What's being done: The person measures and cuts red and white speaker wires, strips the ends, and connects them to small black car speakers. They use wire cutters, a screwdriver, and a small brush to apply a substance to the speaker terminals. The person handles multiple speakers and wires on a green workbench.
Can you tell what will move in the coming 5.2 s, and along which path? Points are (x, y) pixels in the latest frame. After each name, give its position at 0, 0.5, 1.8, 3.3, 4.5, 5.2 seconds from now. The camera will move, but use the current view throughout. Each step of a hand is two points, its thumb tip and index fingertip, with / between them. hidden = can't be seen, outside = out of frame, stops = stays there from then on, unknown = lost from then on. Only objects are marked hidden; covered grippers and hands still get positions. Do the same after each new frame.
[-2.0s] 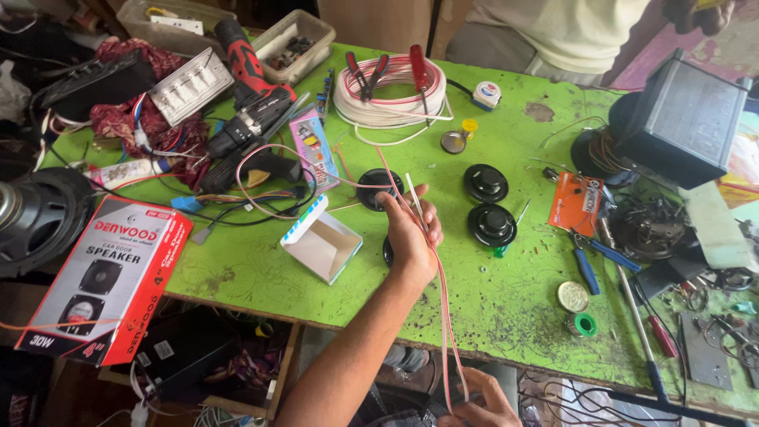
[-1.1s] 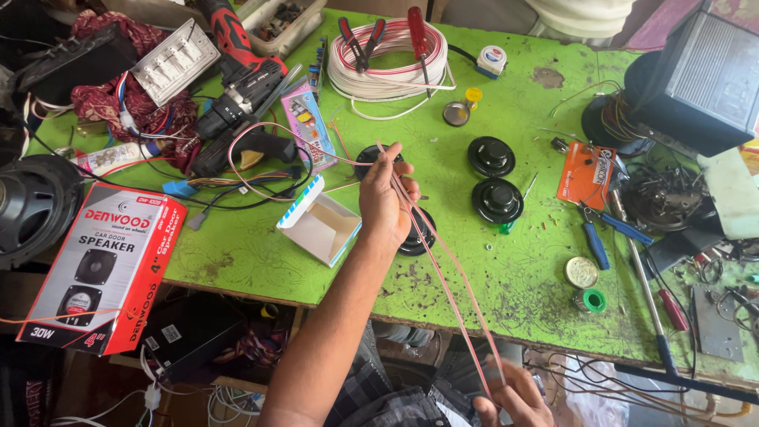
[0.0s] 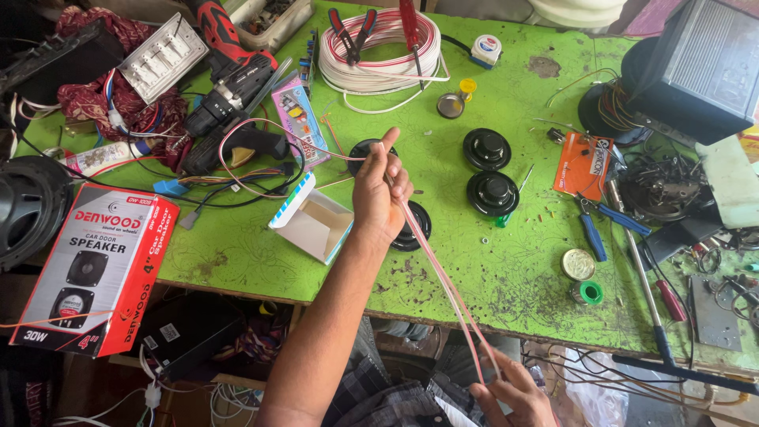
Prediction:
red and white speaker wire: (441, 275) (436, 271) (439, 275) (437, 240) stops
left hand: (374, 145)/(395, 132) (371, 147)/(396, 138) (374, 153)/(387, 153) (350, 150)/(369, 153) (347, 150)/(360, 145) (342, 146)/(358, 146)
right hand: (478, 389)/(478, 374) (471, 392)/(478, 389) (495, 385)/(497, 392) (521, 316)/(529, 336) (521, 322)/(528, 300) (525, 315)/(528, 293)

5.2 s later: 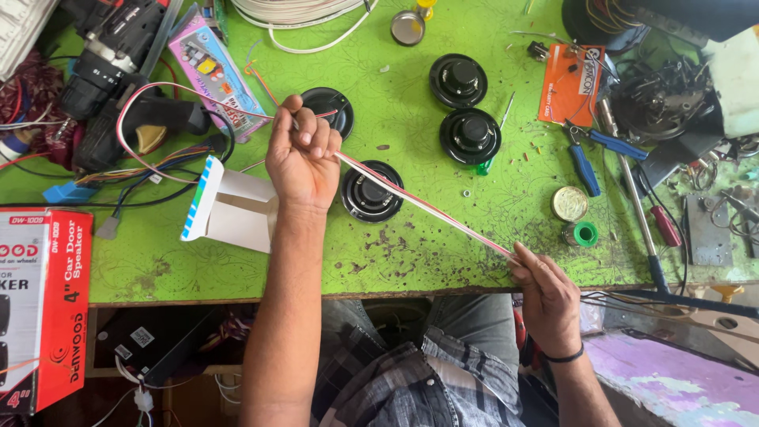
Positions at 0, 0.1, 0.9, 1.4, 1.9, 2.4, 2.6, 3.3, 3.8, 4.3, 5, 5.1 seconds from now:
red and white speaker wire: (409, 197) (406, 196) (407, 192) (411, 183) (415, 190) (434, 201) (449, 201) (415, 136) (405, 121) (402, 108) (408, 112) (407, 112)
blue-handled wire cutters: (592, 148) (592, 148) (592, 148) (592, 148) (592, 148) (592, 148) (592, 148) (592, 148) (618, 140) (503, 223) (691, 176) (588, 228)
left hand: (278, 104)/(298, 102) (267, 110)/(298, 98) (282, 108)/(297, 105) (290, 110)/(305, 96) (296, 107)/(308, 97) (326, 108)/(340, 102) (337, 112)/(351, 105) (480, 268)/(493, 239) (450, 240)/(462, 229) (442, 215)/(453, 207) stops
right hand: (517, 267)/(518, 244) (514, 268)/(516, 244) (517, 265)/(512, 248) (527, 260)/(520, 246) (526, 262)/(519, 251) (542, 288)/(539, 274) (555, 287)/(552, 275) (569, 217)/(589, 181) (606, 148)/(634, 118) (494, 240)/(491, 212) (667, 182)/(682, 149) (587, 232)/(573, 193)

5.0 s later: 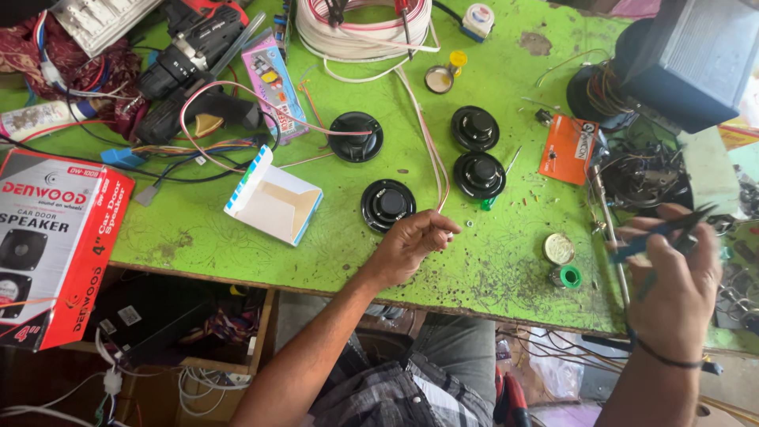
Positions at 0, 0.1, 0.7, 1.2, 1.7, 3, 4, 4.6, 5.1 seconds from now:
red and white speaker wire: (431, 145) (430, 144) (435, 155) (436, 157) (437, 159) (439, 160) (439, 159) (449, 176) (464, 186)
blue-handled wire cutters: (662, 235) (573, 266) (460, 285) (463, 283) (465, 285) (466, 283) (488, 296) (504, 255) (504, 255)
small open white and blue cardboard box: (275, 200) (275, 200) (275, 200) (275, 200) (275, 200) (275, 200) (275, 200) (275, 200) (143, 209)
left hand: (444, 238)/(456, 232) (445, 241)/(455, 236) (450, 251)/(460, 250) (452, 257)/(463, 255) (451, 258)/(462, 255) (455, 258)/(464, 257) (455, 260)/(460, 260) (448, 265)/(456, 276) (280, 177)/(253, 150)
right hand: (642, 237)/(656, 212) (572, 268)/(562, 235) (452, 304)/(447, 268) (454, 299)/(448, 270) (455, 301)/(450, 270) (454, 295)/(449, 278) (466, 302)/(467, 289) (456, 273)/(459, 237) (455, 259)/(443, 242)

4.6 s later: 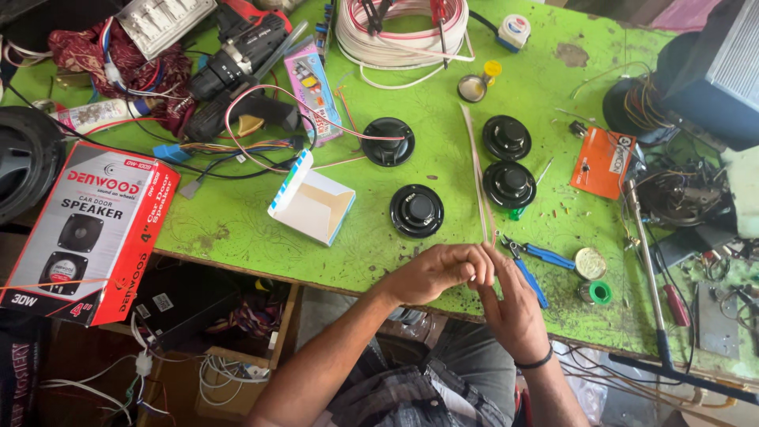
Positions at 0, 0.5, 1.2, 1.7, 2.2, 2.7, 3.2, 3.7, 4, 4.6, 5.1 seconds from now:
red and white speaker wire: (479, 184) (493, 194) stops
red and white speaker wire: (231, 106) (231, 106) (236, 106) (308, 119) (385, 202) (297, 167) (369, 219) (382, 231) (381, 234) (384, 229) (390, 234)
small open white and blue cardboard box: (312, 203) (203, 196) (202, 214) stops
left hand: (476, 271)/(482, 283) (314, 177)/(291, 151) (235, 117)/(226, 114) (304, 137)/(309, 140) (365, 236)/(386, 248) (278, 176)/(304, 187) (303, 177)/(304, 165) (323, 181)/(319, 172) (321, 180)/(314, 173) (304, 178)/(312, 179) (316, 186)/(324, 181)
right hand: (481, 281)/(486, 245) (481, 266)/(470, 249) (492, 269)/(476, 239) (519, 261)/(536, 240) (390, 397)/(376, 408) (465, 332)/(457, 308) (487, 310)/(478, 291) (494, 301)/(481, 296) (484, 307)/(476, 299) (479, 302)/(479, 293) (490, 297)/(489, 288)

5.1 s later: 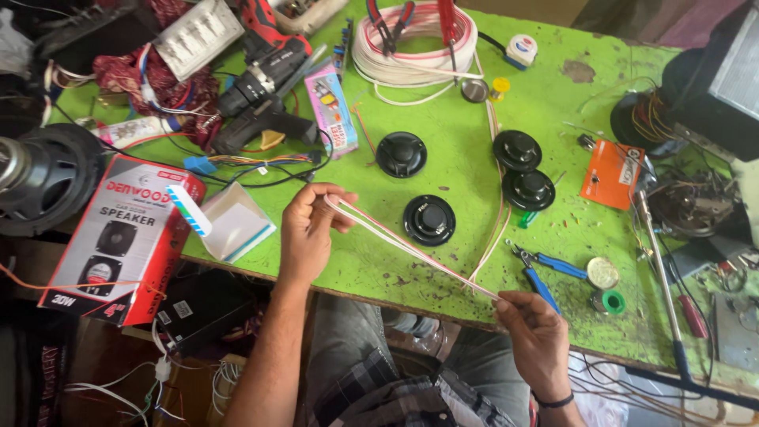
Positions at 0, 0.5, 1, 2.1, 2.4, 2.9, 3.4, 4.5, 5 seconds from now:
red and white speaker wire: (403, 243) (409, 237) (390, 248) (401, 246) (413, 253) (425, 263) (431, 254) (438, 265) (441, 262)
left hand: (333, 196)/(341, 192) (346, 206)/(342, 186) (346, 218)/(336, 192) (326, 231)/(334, 204) (347, 246)/(352, 215) (362, 257)/(368, 217) (364, 247)/(374, 228) (364, 231)/(363, 225) (350, 225)/(365, 215)
right hand: (502, 307)/(501, 298) (514, 306)/(512, 296) (478, 301)/(487, 278) (509, 312)/(511, 305) (527, 316)/(530, 310) (538, 314)/(539, 306) (548, 312)/(552, 303) stops

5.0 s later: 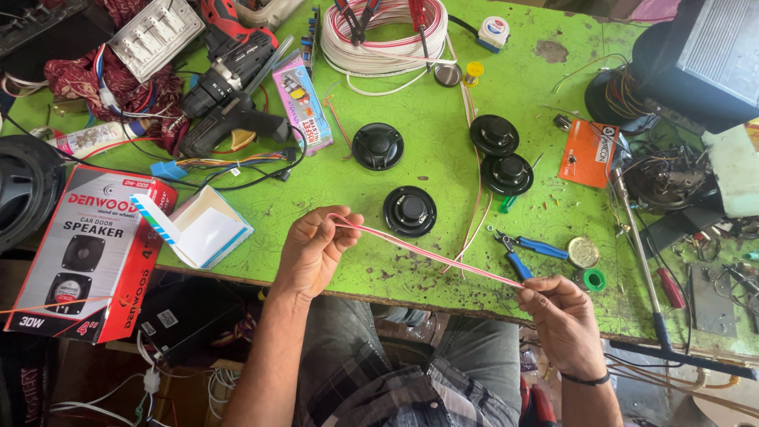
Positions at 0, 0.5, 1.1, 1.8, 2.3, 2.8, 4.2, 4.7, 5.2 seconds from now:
red and white speaker wire: (425, 253) (429, 251) (381, 298) (378, 258) (394, 243) (393, 249) (337, 188) (345, 202) (345, 202)
blue-handled wire cutters: (524, 254) (524, 254) (524, 254) (511, 297) (450, 321) (451, 325) (538, 229) stops
left hand: (329, 222)/(344, 211) (339, 215)/(344, 209) (290, 241)/(314, 227) (422, 310)/(433, 283) (438, 308)/(449, 288) (430, 314)/(443, 296) (371, 250)/(373, 245) (398, 308)/(392, 294) (385, 297)/(387, 286)
right hand: (533, 294)/(535, 287) (541, 292)/(542, 285) (528, 287)/(547, 255) (500, 309)/(495, 276) (434, 340)/(436, 297) (432, 341)/(435, 307) (499, 250)/(521, 226) (483, 268)/(488, 258) (440, 347)/(442, 323)

